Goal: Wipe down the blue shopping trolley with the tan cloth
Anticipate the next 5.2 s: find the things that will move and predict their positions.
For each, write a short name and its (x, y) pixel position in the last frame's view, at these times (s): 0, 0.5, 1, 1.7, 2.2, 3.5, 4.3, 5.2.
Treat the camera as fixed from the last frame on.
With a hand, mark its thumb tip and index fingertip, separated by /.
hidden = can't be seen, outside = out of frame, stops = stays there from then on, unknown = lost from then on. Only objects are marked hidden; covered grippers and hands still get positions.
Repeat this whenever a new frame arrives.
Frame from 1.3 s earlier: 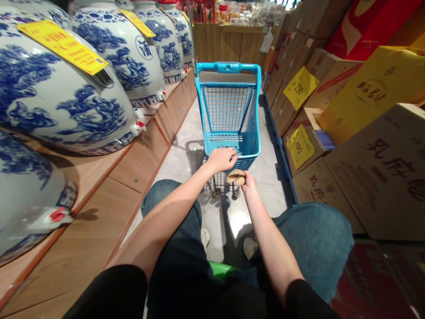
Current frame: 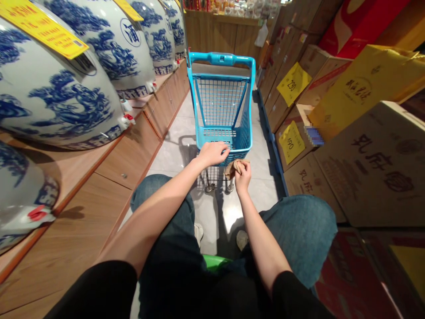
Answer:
tan cloth: (234, 167) (235, 171) (233, 172) (241, 162) (239, 165) (229, 171) (230, 165) (227, 175)

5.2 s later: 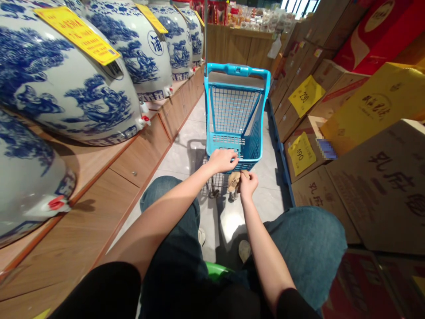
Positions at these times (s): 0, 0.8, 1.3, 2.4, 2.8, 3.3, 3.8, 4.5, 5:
tan cloth: (234, 181) (232, 181) (231, 181) (232, 181) (235, 177) (239, 171) (242, 169) (240, 172) (245, 169)
right hand: (242, 174)/(243, 176) (241, 174)/(241, 177) (238, 174)/(239, 177) (239, 173)/(240, 177) (242, 169)/(244, 173) (245, 165)/(247, 169) (249, 166)/(250, 169) (242, 173)/(241, 173) (248, 168)/(247, 170)

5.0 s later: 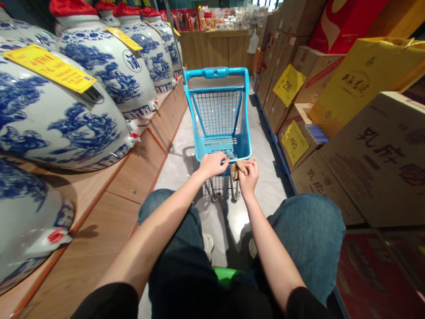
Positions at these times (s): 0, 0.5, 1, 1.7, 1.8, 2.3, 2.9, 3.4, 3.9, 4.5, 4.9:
tan cloth: (238, 168) (240, 168) (245, 162) (241, 153) (243, 154) (239, 158) (218, 161) (234, 158) (226, 161) (219, 165) (229, 157)
left hand: (228, 160)/(226, 164) (228, 160)/(225, 164) (228, 160)/(226, 164) (229, 161)/(227, 164) (227, 162)/(225, 162) (234, 167)/(242, 146) (206, 165)/(211, 161) (221, 164)/(224, 161) (223, 169)/(226, 149) (209, 161)/(214, 161) (212, 161)/(215, 160)
right hand: (242, 167)/(241, 169) (244, 168)/(244, 170) (246, 162)/(246, 165) (240, 160)/(235, 151) (243, 161)/(237, 151) (242, 167)/(239, 147) (252, 162)/(244, 151) (244, 162)/(239, 154) (232, 168)/(224, 157) (220, 167)/(218, 159) (232, 161)/(225, 156)

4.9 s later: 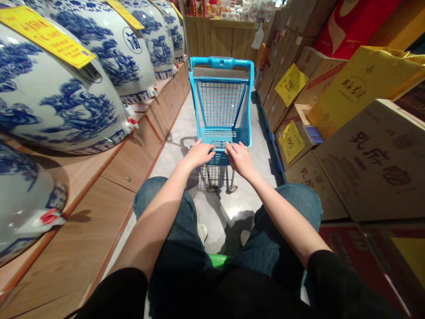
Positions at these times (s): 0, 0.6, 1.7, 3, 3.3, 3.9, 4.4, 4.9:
tan cloth: (229, 150) (238, 155) (233, 169) (227, 176) (228, 174) (228, 176) (228, 178) (230, 179)
left hand: (213, 152)/(215, 152) (214, 154)/(214, 150) (229, 149)/(223, 157) (226, 154)/(223, 159) (231, 155)/(227, 157) stops
right hand: (232, 154)/(225, 149) (237, 155)/(229, 148) (233, 165)/(228, 163) (228, 167)/(228, 167) (229, 167)/(229, 166) (229, 167)/(228, 167) stops

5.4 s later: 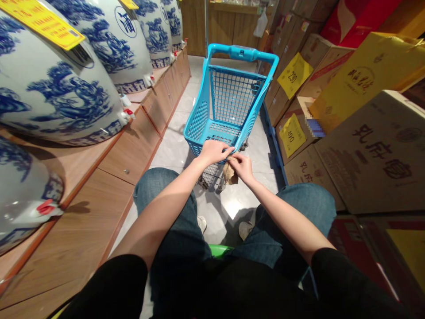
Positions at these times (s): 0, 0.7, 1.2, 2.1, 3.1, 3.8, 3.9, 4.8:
tan cloth: (230, 171) (230, 174) (230, 176) (229, 174) (231, 171) (237, 168) (236, 167) (235, 164)
right hand: (230, 161)/(227, 160) (228, 162)/(227, 162) (227, 163)/(227, 164) (227, 161)/(228, 162) (230, 160)/(230, 161) (237, 156)/(235, 153) (237, 156)/(235, 153) (238, 153)/(240, 152)

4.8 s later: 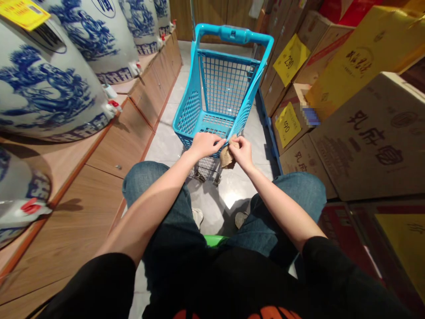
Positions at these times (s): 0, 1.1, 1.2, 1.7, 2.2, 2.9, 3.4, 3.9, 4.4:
blue shopping trolley: (218, 96) (218, 95) (218, 95) (217, 95) (222, 98) (228, 100) (227, 99) (231, 100) (233, 99)
tan cloth: (228, 155) (231, 142) (229, 139) (223, 137) (223, 133) (227, 147) (218, 122) (228, 111) (231, 111)
left hand: (225, 139)/(221, 144) (223, 141)/(219, 144) (221, 142)/(219, 145) (215, 141)/(213, 145) (212, 136)/(211, 144) (223, 136)/(218, 139) (215, 136)/(217, 139) (212, 142)/(210, 140) (210, 140)/(203, 139)
right hand: (230, 144)/(232, 143) (232, 141)/(228, 139) (231, 141)/(226, 139) (223, 147)/(216, 145) (224, 145)/(216, 142) (225, 147)/(222, 138) (221, 142)/(210, 132) (226, 126)/(217, 122) (230, 120)/(221, 114)

